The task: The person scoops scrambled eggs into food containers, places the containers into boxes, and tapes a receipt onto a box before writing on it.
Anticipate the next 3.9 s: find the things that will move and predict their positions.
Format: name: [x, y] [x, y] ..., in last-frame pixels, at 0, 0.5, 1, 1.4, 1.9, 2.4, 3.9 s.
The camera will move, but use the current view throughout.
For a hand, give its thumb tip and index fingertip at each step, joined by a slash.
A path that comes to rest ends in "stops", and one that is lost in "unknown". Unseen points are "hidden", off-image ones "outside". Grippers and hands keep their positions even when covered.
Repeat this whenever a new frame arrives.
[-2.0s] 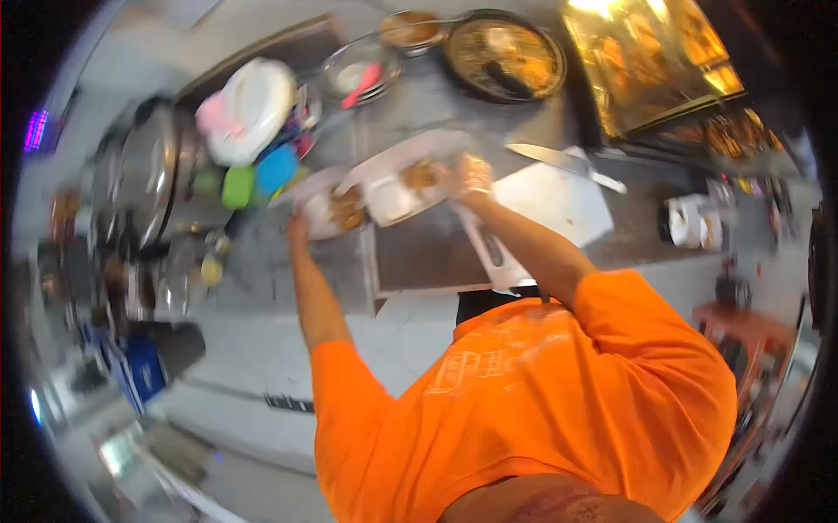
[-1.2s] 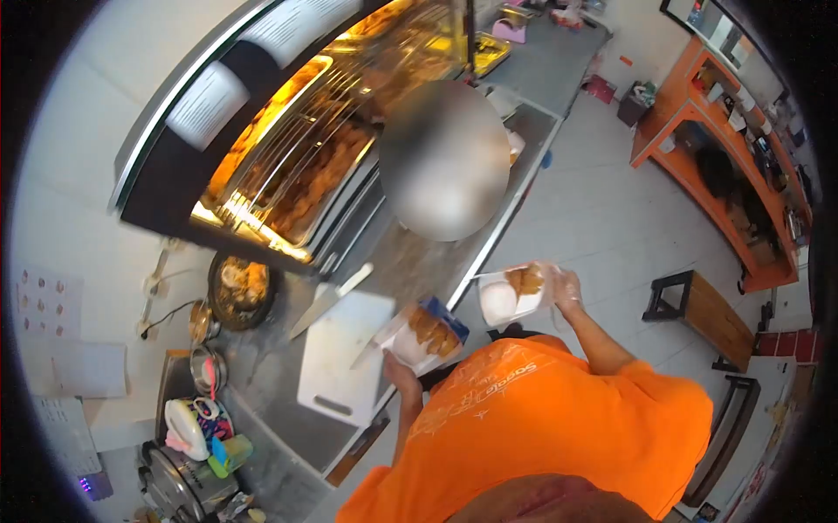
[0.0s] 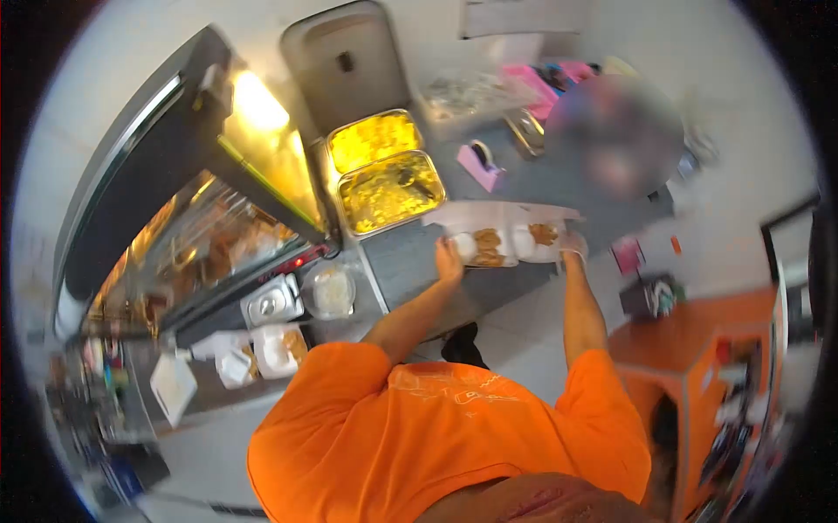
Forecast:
takeout box with rice and chicken: [477, 245] [497, 224] stops
takeout box with rice and chicken: [538, 239] [564, 194] stops
white paper receipt: hidden hidden [62, 310] [107, 368] [118, 403] [127, 365] [304, 294]
left hand: [450, 237]/[442, 236] [244, 261]/[226, 260] [56, 327]/[56, 334] [109, 381]/[101, 376] [130, 416]/[110, 413] [140, 386]/[113, 375] [323, 299]/[299, 289]
right hand: [559, 230]/[567, 239] [541, 222]/[548, 226] [407, 228]/[406, 222] [175, 322]/[167, 299] [134, 341]/[135, 314] [237, 342]/[248, 347] [404, 177]/[412, 175]

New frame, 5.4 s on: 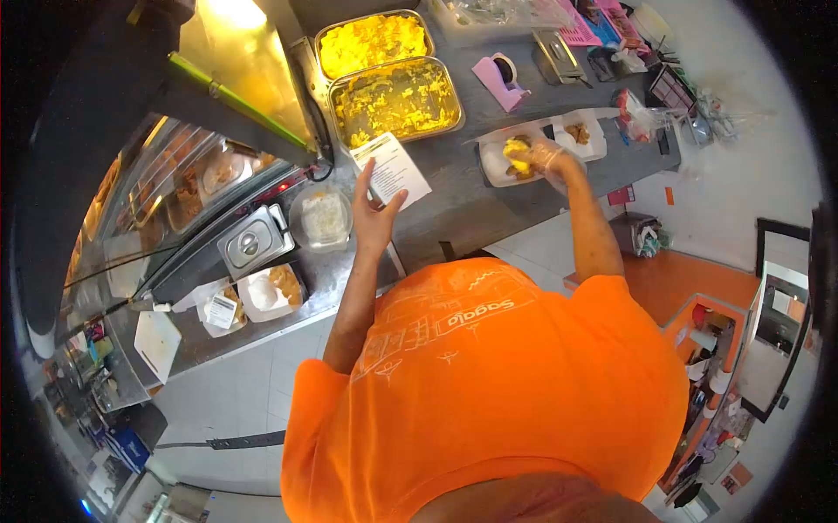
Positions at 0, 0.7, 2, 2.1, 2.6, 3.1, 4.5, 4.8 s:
white paper receipt: [392, 173] [405, 151] [448, 155] [445, 161] [426, 208] [423, 196] [466, 224] [455, 224]
black serving scoop: [517, 153] [500, 51] [395, 45] [391, 43] [585, 119] [607, 123] [422, 107] [422, 107]
brown sauce packet: hidden hidden hidden hidden hidden hidden [590, 8] [624, 12]
left hand: [405, 193]/[375, 160] [421, 177]/[391, 141] [441, 142]/[433, 142] [440, 152]/[432, 150] [427, 208]/[412, 192] [429, 202]/[414, 184] [481, 224]/[456, 220] [471, 224]/[446, 224]
right hand: [510, 153]/[511, 151] [489, 62]/[497, 52] [401, 51]/[407, 48] [394, 48]/[395, 44] [589, 125]/[588, 127] [599, 127]/[612, 114] [596, 14]/[599, 18] [629, 14]/[626, 16]

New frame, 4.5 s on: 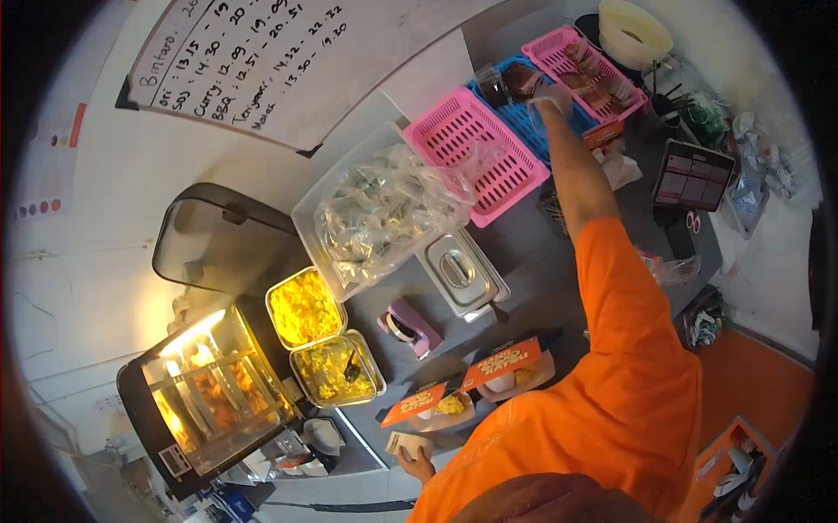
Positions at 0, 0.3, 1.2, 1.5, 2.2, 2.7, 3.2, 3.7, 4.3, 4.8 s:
white paper receipt: [410, 447] [404, 444] [399, 453] [398, 452] [427, 423] [420, 421] stops
brown sauce packet: [526, 82] [558, 87] [517, 354] [513, 362] [517, 357] stops
left hand: [420, 449]/[399, 447] [414, 447]/[395, 446] [407, 461]/[390, 455] [407, 460]/[388, 453] [437, 428]/[411, 425] [438, 441]/[418, 444] [426, 454]/[412, 456] [339, 284]/[330, 272] [330, 257]/[320, 240] [312, 266]/[307, 262]
right hand: [538, 89]/[548, 91] [565, 92]/[564, 95] [515, 375]/[525, 366] [503, 388]/[507, 378] [383, 225]/[381, 218] [371, 243]/[373, 231] [351, 268]/[346, 254] [386, 226]/[367, 214] [375, 250]/[369, 241] [443, 274]/[426, 250]

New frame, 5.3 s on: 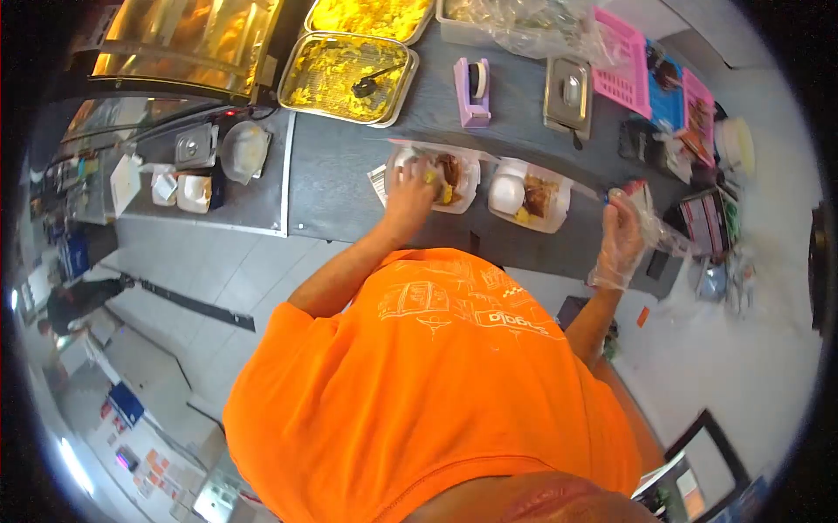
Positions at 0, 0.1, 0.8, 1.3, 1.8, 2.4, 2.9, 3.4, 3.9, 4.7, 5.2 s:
takeout box with rice and cutlet: [165, 187] [165, 187] [165, 187] [165, 187] [165, 187] [174, 210] [259, 216] [259, 198] stops
takeout box with rice and chicken pieces: [195, 192] [195, 192] [195, 192] [195, 192] [204, 190] [336, 199] [329, 192] stops
white paper receipt: [165, 187] [165, 187] [165, 187] [159, 191] [140, 186] [163, 227] [228, 220] [216, 211] [172, 115] [230, 57] [214, 82]
black serving scoop: [365, 86] [365, 86] [365, 86] [365, 86] [365, 86] [365, 86] [365, 86] [365, 86] [350, 83] [368, 18] outside
left hand: [434, 190]/[436, 178] [468, 203]/[474, 188] [250, 201]/[239, 193] [155, 199]/[149, 194] [142, 191]/[143, 189] [161, 222]/[166, 222] [228, 220]/[234, 221] [222, 213]/[217, 203] [171, 148]/[146, 105] [231, 77]/[215, 42] [215, 103]/[198, 67]
right hand: [611, 208]/[614, 201] [596, 223]/[599, 215] [420, 206]/[422, 206] [201, 204]/[223, 213] [229, 202]/[235, 200] [372, 220]/[381, 208] [369, 186]/[381, 187] [343, 179]/[356, 175] [351, 75]/[354, 68] [364, 17]/[364, 10] outside/[365, 9]

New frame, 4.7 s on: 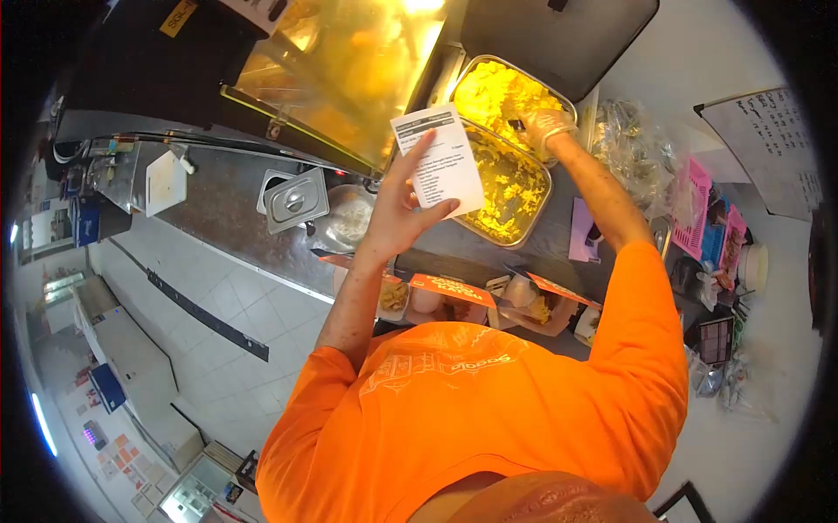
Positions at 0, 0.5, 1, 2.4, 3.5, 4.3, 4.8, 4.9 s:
white paper receipt: [439, 161] [394, 217] [323, 313] [365, 249] [232, 364] [501, 469] [687, 316] [685, 289]
black serving scoop: [519, 126] [545, 115] [475, 312] [524, 113] [403, 281] hidden hidden hidden
left hand: [458, 208]/[434, 134] [431, 234]/[404, 160] [379, 294]/[365, 231] [398, 269]/[370, 208] [286, 342]/[259, 293] [501, 403]/[498, 356] [628, 309]/[639, 250] [628, 294]/[633, 235]
right hand: [526, 132]/[523, 119] [534, 118]/[540, 132] [463, 321]/[472, 311] [512, 110]/[520, 108] [386, 293]/[401, 282] [604, 275]/[600, 260] [728, 242]/[732, 238] [718, 226]/[718, 224]

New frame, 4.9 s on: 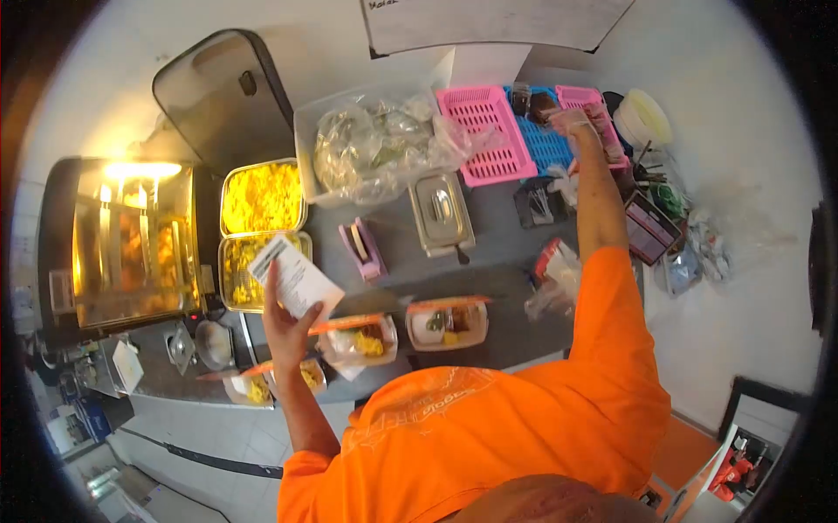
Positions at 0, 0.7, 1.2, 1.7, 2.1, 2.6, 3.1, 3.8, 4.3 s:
white paper receipt: [296, 280] [314, 241] [307, 251] [205, 343] [204, 428] [191, 465] [179, 464] [159, 382] [166, 353]
dark sauce packets: hidden [546, 106] [544, 109] [506, 171] [312, 369] [266, 377] [293, 373] stops
left hand: [321, 308]/[276, 261] [335, 264]/[296, 224] [331, 274]/[291, 235] [235, 350]/[188, 334] [225, 432]/[188, 419] [214, 473]/[179, 457] [205, 477]/[165, 455] [185, 400]/[145, 372] [187, 368]/[152, 347]
right hand: [548, 120]/[551, 119] [535, 117]/[542, 121] [533, 118]/[538, 124] [492, 179]/[488, 165] [301, 380]/[300, 374] [253, 399]/[253, 382] [239, 369]/[234, 356] [310, 167]/[315, 155] [405, 136]/[413, 135]

